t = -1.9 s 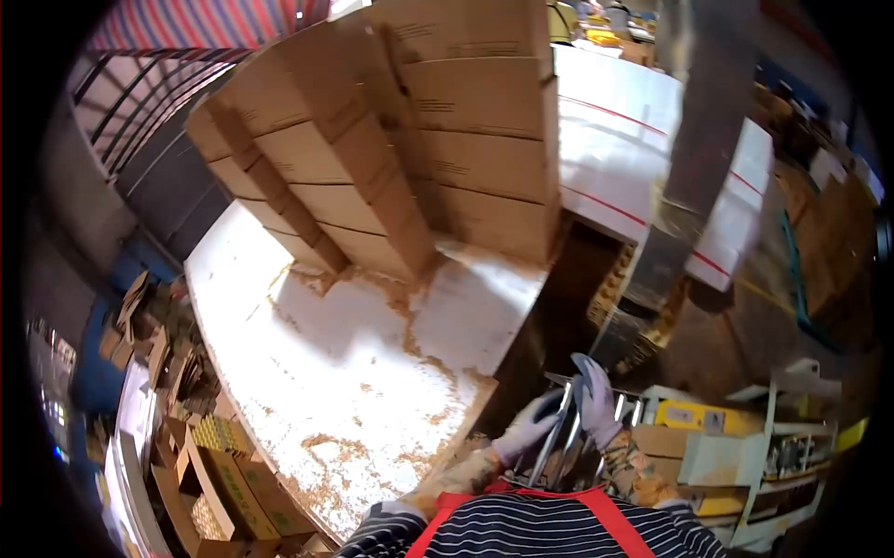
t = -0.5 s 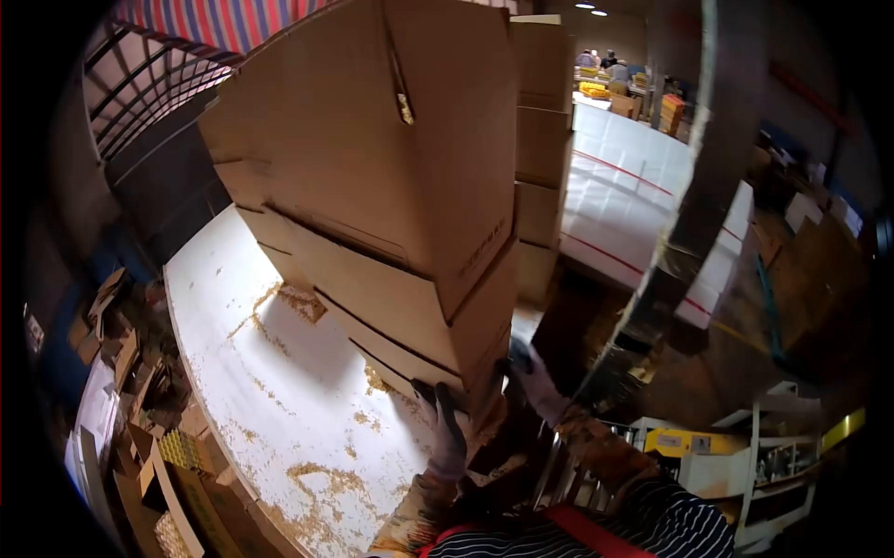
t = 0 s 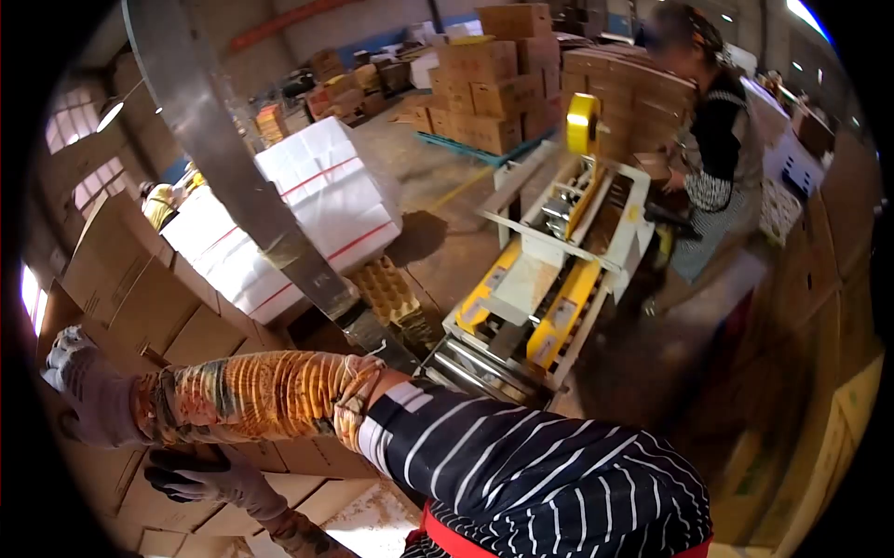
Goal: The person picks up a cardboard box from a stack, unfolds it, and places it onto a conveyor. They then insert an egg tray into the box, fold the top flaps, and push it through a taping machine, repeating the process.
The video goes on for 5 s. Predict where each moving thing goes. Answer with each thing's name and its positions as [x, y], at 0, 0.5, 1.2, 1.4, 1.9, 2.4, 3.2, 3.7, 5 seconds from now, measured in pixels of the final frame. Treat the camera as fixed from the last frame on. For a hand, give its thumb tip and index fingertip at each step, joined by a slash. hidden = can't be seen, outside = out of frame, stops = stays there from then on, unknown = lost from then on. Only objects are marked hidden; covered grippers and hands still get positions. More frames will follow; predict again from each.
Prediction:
brown cardboard box: [119, 467] [301, 266] [339, 310] [340, 311] [352, 347] [385, 333] [392, 370] [411, 317] hidden
brown cardboard box: [217, 481] [217, 481] [217, 481] [217, 481] [217, 481] [217, 481] [217, 481] [217, 481] [439, 409]
left hand: [206, 430]/[164, 464] [233, 429]/[166, 441] [435, 447]/[422, 422] [442, 435]/[423, 412] [415, 449]/[393, 429] [425, 427]/[395, 436] [431, 410]/[407, 414] [447, 368]/[435, 374] [432, 463]/[393, 459]
right hand: [69, 424]/[58, 373] [372, 223]/[365, 202] [503, 395]/[473, 369] [500, 395]/[476, 378] [476, 369]/[463, 359] [444, 397]/[425, 369] [462, 400]/[449, 361] [480, 366]/[473, 332] [482, 375]/[476, 349]

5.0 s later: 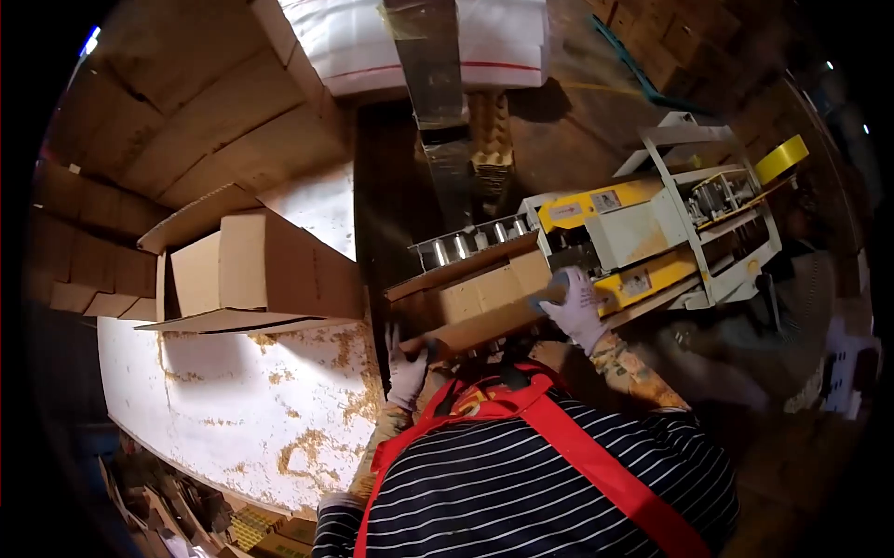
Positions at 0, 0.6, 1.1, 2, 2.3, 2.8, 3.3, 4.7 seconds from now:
brown cardboard box: [472, 297] [544, 261] [527, 305] hidden hidden hidden hidden hidden
brown cardboard box: [237, 268] [237, 268] [253, 266] [527, 257] [536, 249] [536, 249] hidden hidden
brown cardboard box: [328, 290] [328, 290] [328, 290] [328, 290] [328, 290] [400, 285] [466, 300] hidden
left hand: [427, 346]/[391, 319] [495, 294]/[475, 278] [230, 337]/[198, 337] [470, 315]/[437, 305] [477, 323]/[478, 315] [301, 304]/[288, 287] [433, 311]/[406, 295] [125, 320]/[124, 318]
right hand: [541, 299]/[556, 270] [493, 270]/[515, 221] [327, 287]/[320, 260] [507, 308]/[518, 265] [410, 313]/[411, 249] [435, 258]/[434, 250] [479, 270]/[490, 225] [133, 273]/[137, 247]

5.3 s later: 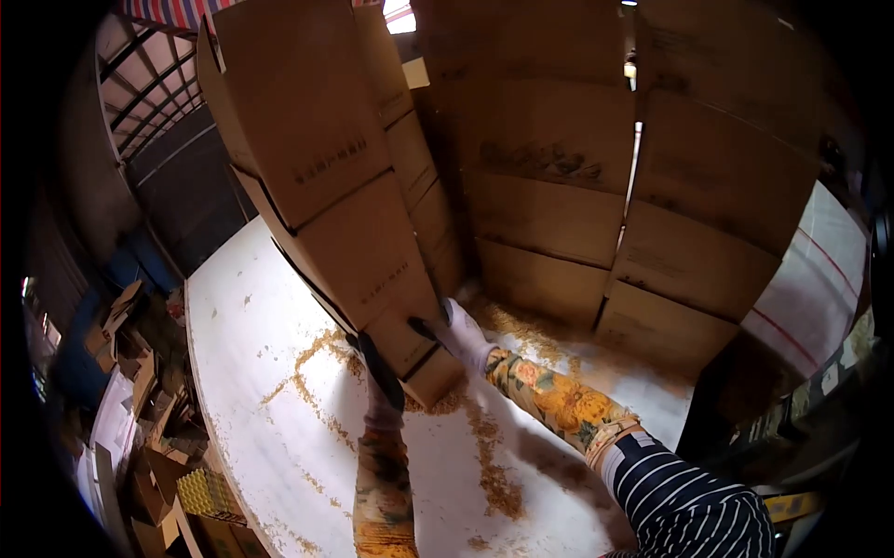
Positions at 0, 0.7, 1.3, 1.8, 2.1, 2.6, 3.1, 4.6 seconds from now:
brown cardboard box: [342, 244] [659, 402] [683, 366] [683, 366] [683, 366] [683, 366] [683, 366] [676, 379]
brown cardboard box: [380, 321] [603, 480] [598, 460] stops
brown cardboard box: [416, 374] [575, 509] [562, 489] stops
left hand: [363, 344]/[361, 326] [682, 537]/[661, 534] unknown
right hand: [419, 325]/[433, 303] [700, 502]/[697, 471] unknown

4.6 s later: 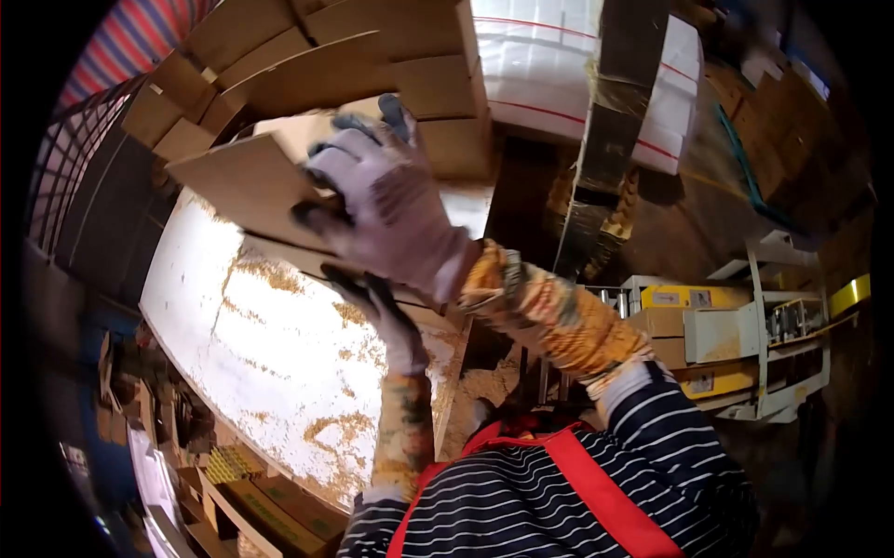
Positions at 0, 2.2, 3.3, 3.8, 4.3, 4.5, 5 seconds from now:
brown cardboard box: [314, 258] [577, 248] [646, 341] [646, 341] hidden hidden hidden
brown cardboard box: [377, 300] [377, 300] [377, 300] [573, 286] [617, 324] [636, 329] [697, 320]
left hand: [374, 277]/[327, 270] [458, 261]/[424, 219] [536, 364]/[537, 351] [463, 289]/[457, 267] [554, 328]/[529, 297] [567, 347]/[535, 310] [605, 293]/[594, 259]
right hand: [304, 214]/[322, 160] [695, 292]/[682, 264] [471, 327]/[483, 263] [614, 314]/[609, 299] [606, 312]/[632, 270] [605, 350]/[622, 317] [627, 281]/[629, 252]

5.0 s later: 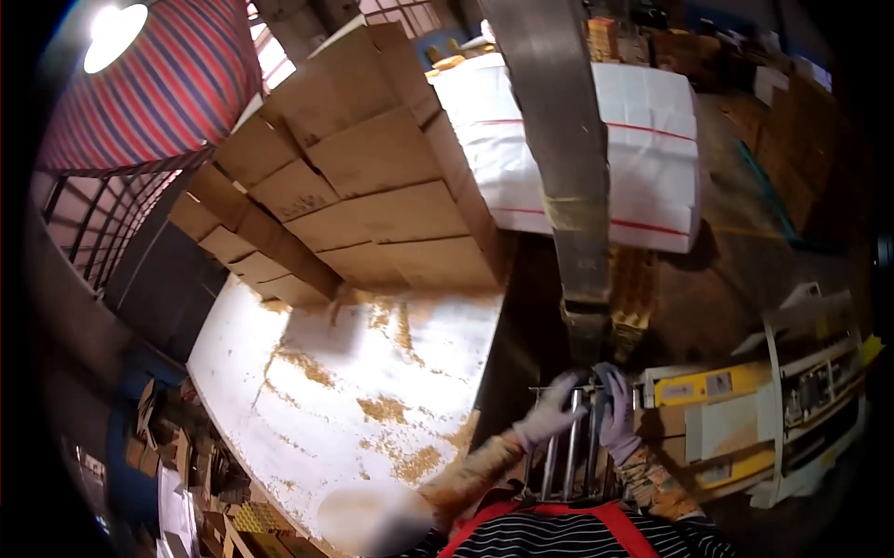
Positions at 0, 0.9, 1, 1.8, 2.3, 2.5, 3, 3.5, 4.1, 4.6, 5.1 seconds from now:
brown cardboard box: [349, 84] hidden hidden [359, 119] [342, 140] [284, 215] [138, 365] [136, 371] [580, 390] [555, 480] [553, 466]
brown cardboard box: [380, 156] [386, 166] [381, 166] [391, 166] [417, 218] [356, 271] [287, 410] [284, 386] stops
brown cardboard box: [405, 216] [407, 221] [404, 221] [413, 229] [445, 280] [394, 332] [349, 435] [370, 430] stops
brown cardboard box: [426, 262] [439, 269] [433, 268] [431, 278] [464, 324] [420, 370] [394, 457] [429, 447] stops
left hand: [584, 407]/[577, 373] [373, 154]/[357, 135] [372, 151]/[354, 132] [368, 146]/[356, 138] [345, 198]/[330, 171] [277, 267]/[264, 238] [214, 434]/[183, 410] [206, 446]/[176, 430] [351, 516]/[260, 453] [500, 487]/[486, 461] [511, 498]/[520, 467]
right hand: [598, 399]/[605, 369] [494, 220]/[495, 214] [489, 222]/[491, 215] [501, 233]/[491, 232] [520, 291]/[506, 284] [479, 320]/[462, 319] [383, 397]/[385, 379] [98, 368]/[98, 332] [702, 545]/[760, 532] [620, 516]/[636, 489] [608, 506]/[610, 481]

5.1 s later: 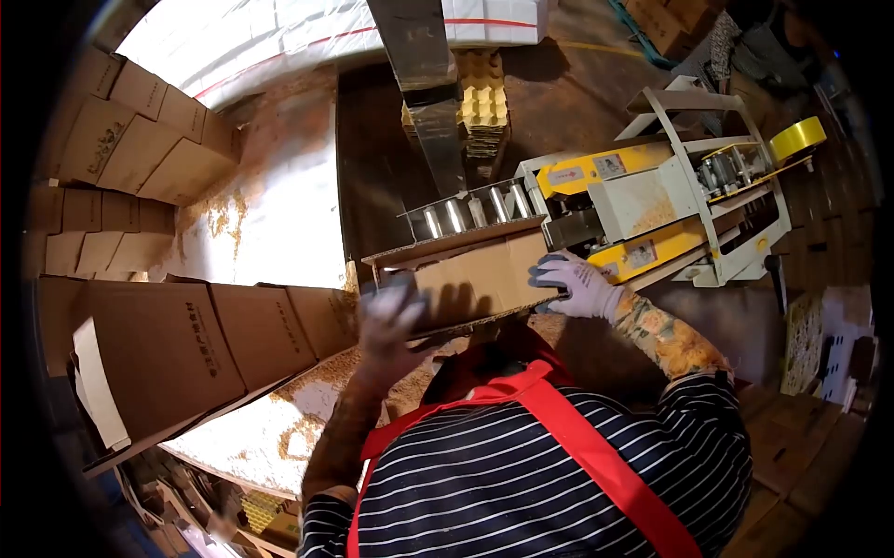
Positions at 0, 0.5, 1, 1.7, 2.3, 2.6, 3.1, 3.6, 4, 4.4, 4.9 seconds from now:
brown cardboard box: [464, 279] [466, 279] [536, 244] [726, 388] hidden hidden hidden hidden hidden hidden hidden
brown cardboard box: [154, 363] [154, 363] [154, 363] [134, 379] [476, 278] [476, 281] [615, 247] [615, 247] hidden hidden hidden
brown cardboard box: [258, 342] [258, 342] [258, 342] [258, 342] [258, 342] [258, 342] [258, 342] [213, 326] [438, 237] [465, 259] [557, 236]
left hand: [435, 342]/[425, 298] [416, 307]/[383, 280] [515, 272]/[477, 255] [177, 468]/[164, 451] [427, 332]/[398, 301] [429, 311]/[400, 294] [468, 275]/[476, 263] [228, 427]/[208, 429] [375, 308]/[338, 281] [420, 286]/[403, 272] [482, 320]/[489, 307]
right hand: [547, 312]/[535, 283] [532, 289]/[535, 245] [540, 259]/[562, 220] unknown

